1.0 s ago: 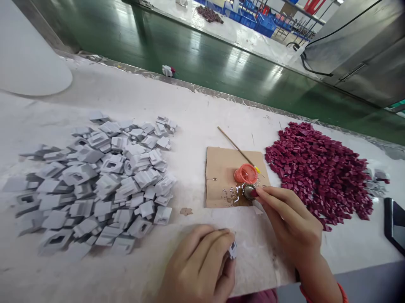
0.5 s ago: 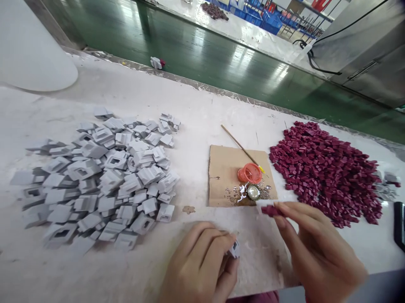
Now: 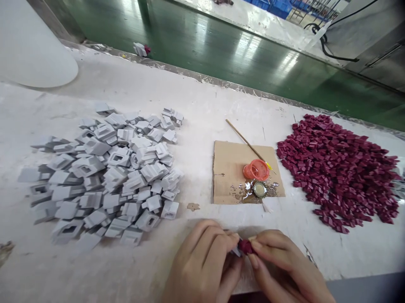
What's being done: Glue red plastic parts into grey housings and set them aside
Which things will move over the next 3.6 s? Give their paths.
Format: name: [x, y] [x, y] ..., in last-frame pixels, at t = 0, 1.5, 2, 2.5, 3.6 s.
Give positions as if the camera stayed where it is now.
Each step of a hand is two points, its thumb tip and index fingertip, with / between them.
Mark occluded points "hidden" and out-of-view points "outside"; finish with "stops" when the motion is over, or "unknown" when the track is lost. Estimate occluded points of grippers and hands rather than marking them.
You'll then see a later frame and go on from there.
grey plastic housing: [236, 248] outside stops
red plastic part: [246, 247] outside stops
grey plastic housing: hidden hidden [219, 212] hidden [238, 250]
red plastic part: hidden hidden [323, 238] [317, 241] [265, 192]
left hand: [233, 250]/[241, 249] [202, 104]/[197, 98] [250, 220]/[257, 200] unknown

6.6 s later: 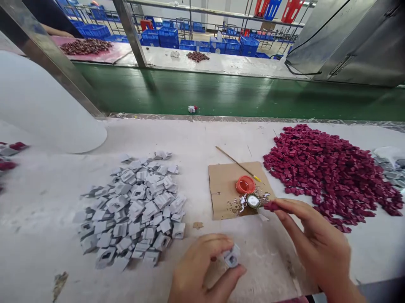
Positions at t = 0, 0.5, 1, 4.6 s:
grey plastic housing: [232, 256] [234, 259] [236, 262] [165, 114]
red plastic part: [271, 206] [257, 201] [255, 201] [168, 114]
right hand: [278, 214]/[273, 203] [270, 207]/[254, 199] [268, 206]/[253, 198] [267, 205]/[253, 199]

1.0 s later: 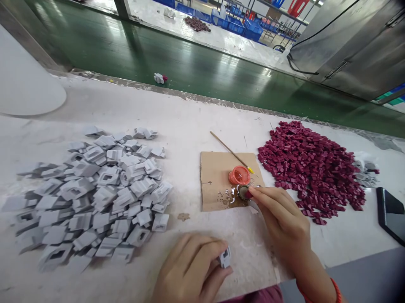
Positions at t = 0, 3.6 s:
grey plastic housing: [225, 258] [151, 76]
red plastic part: [249, 194] [156, 77]
left hand: [224, 258]/[224, 250] [233, 276]/[244, 261]

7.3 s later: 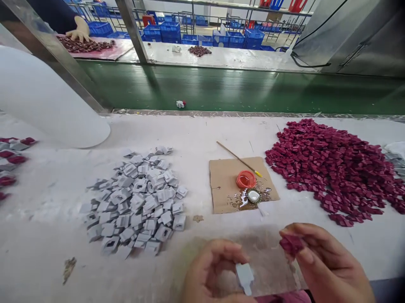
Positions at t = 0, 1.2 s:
grey plastic housing: [244, 276] [236, 250]
red plastic part: [291, 244] [256, 196]
left hand: outside/[243, 259] [231, 253]/[238, 237]
right hand: [297, 245]/[295, 233] [270, 204]/[256, 194]

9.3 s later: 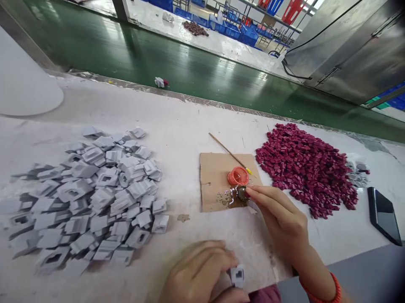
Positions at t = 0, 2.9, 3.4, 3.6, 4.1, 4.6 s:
red plastic part: [247, 193] [209, 69] stops
grey plastic housing: hidden [210, 172] [223, 215] [227, 229] [236, 260] [233, 253]
red plastic part: hidden hidden [298, 245] [291, 241] [252, 194] [246, 194]

